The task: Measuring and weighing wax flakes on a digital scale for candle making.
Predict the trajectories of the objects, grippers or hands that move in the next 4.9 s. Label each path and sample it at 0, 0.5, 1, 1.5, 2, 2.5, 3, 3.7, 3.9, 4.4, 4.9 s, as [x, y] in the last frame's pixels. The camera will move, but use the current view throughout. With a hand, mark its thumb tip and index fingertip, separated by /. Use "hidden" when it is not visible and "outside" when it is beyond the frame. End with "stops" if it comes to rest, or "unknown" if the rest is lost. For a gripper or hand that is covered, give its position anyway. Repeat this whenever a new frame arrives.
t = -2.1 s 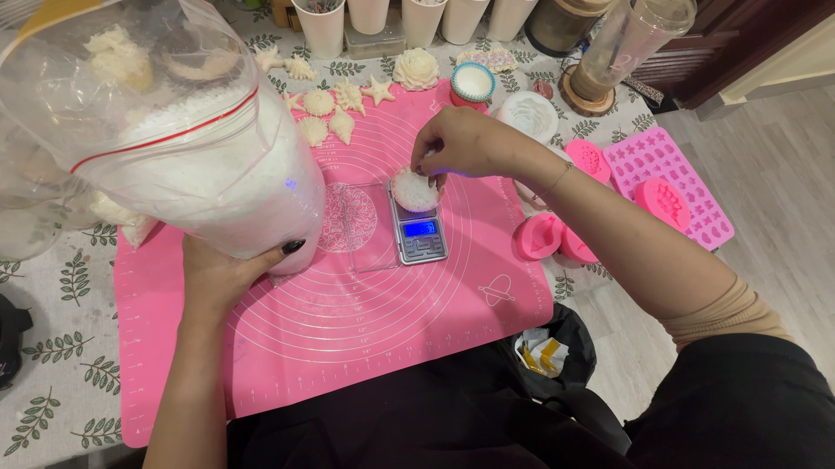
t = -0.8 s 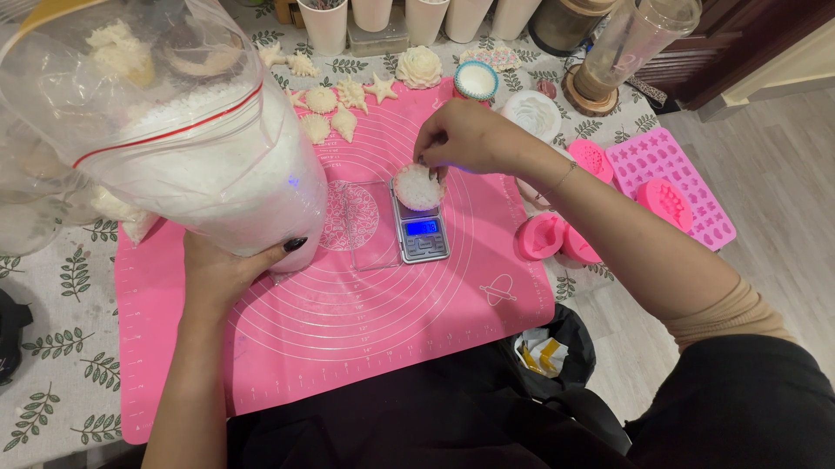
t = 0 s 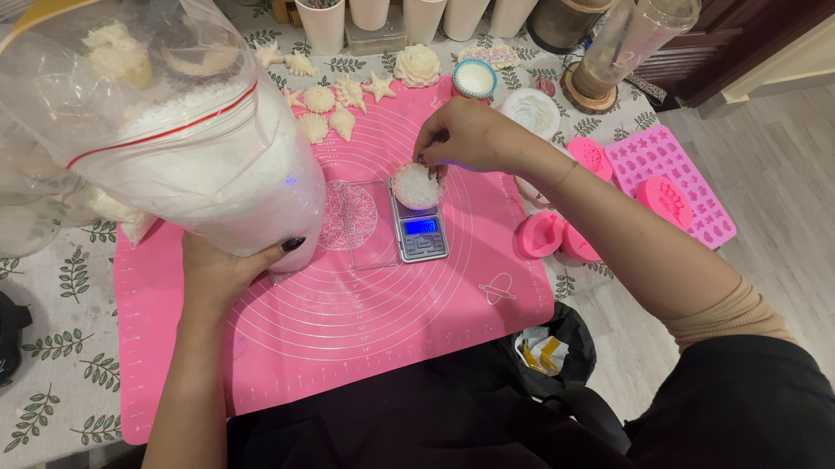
right hand: [430, 159]/[423, 158] [428, 164]/[421, 162] [431, 159]/[417, 164] [437, 155]/[418, 158] [434, 153]/[416, 154] [433, 155]/[415, 154] [432, 152]/[416, 152] [482, 104]/[467, 99] [485, 107]/[472, 103] [481, 116]/[468, 113] [474, 119]/[459, 119]

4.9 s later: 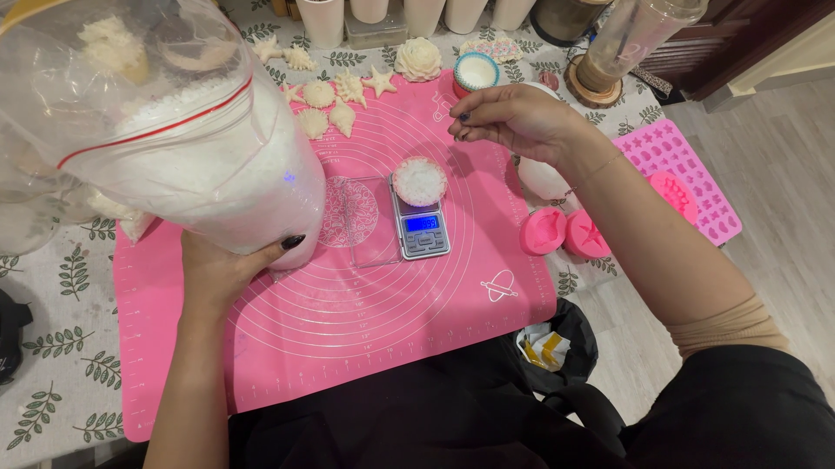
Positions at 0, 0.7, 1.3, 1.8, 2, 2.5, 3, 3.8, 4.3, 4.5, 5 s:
right hand: [473, 115]/[458, 115] [443, 136]/[433, 132] [437, 144]/[425, 142] [432, 144]/[418, 146] [439, 143]/[420, 144] [439, 148]/[424, 145] [437, 155]/[424, 147] [452, 119]/[440, 123] [453, 127]/[438, 129] [452, 137]/[435, 136] [451, 144]/[434, 139]

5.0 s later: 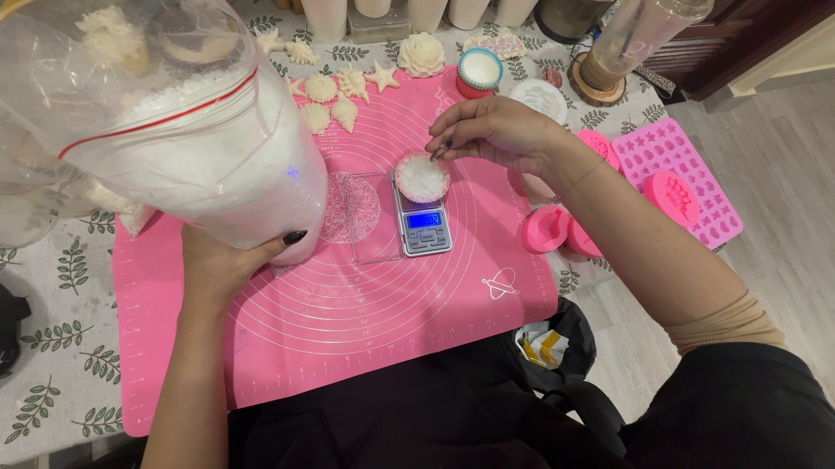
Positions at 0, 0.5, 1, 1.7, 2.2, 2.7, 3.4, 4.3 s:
clear zip bag of white wax flakes: [172, 129] [171, 129] [189, 147] [166, 122] stops
right hand: [455, 139]/[438, 134] [449, 122]/[434, 122] [147, 75]/[127, 73] [405, 59]/[409, 45] [452, 172]/[448, 160] [443, 175]/[435, 162] [442, 164]/[445, 158] [497, 131]/[490, 137]

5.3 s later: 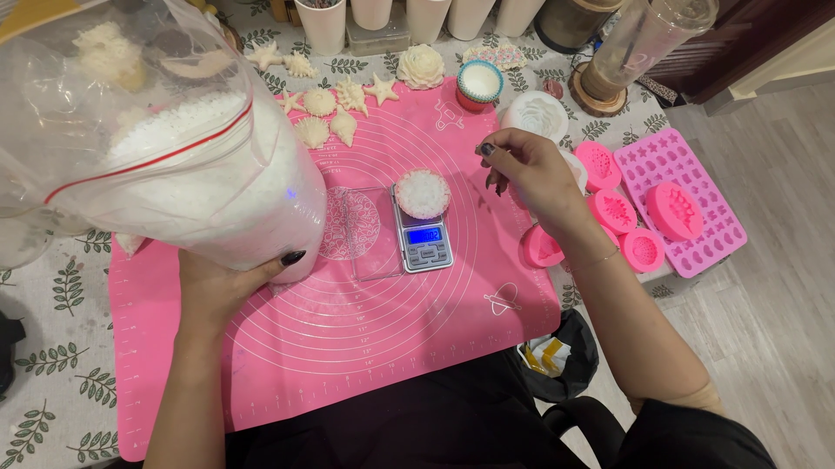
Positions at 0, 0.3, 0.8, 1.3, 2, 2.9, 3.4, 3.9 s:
right hand: [488, 152]/[482, 154] [483, 154]/[475, 153] [478, 149]/[473, 150] [450, 117]/[465, 116] [280, 23]/outside [435, 200]/[436, 185] [478, 150]/[480, 142] [494, 150]/[492, 149]

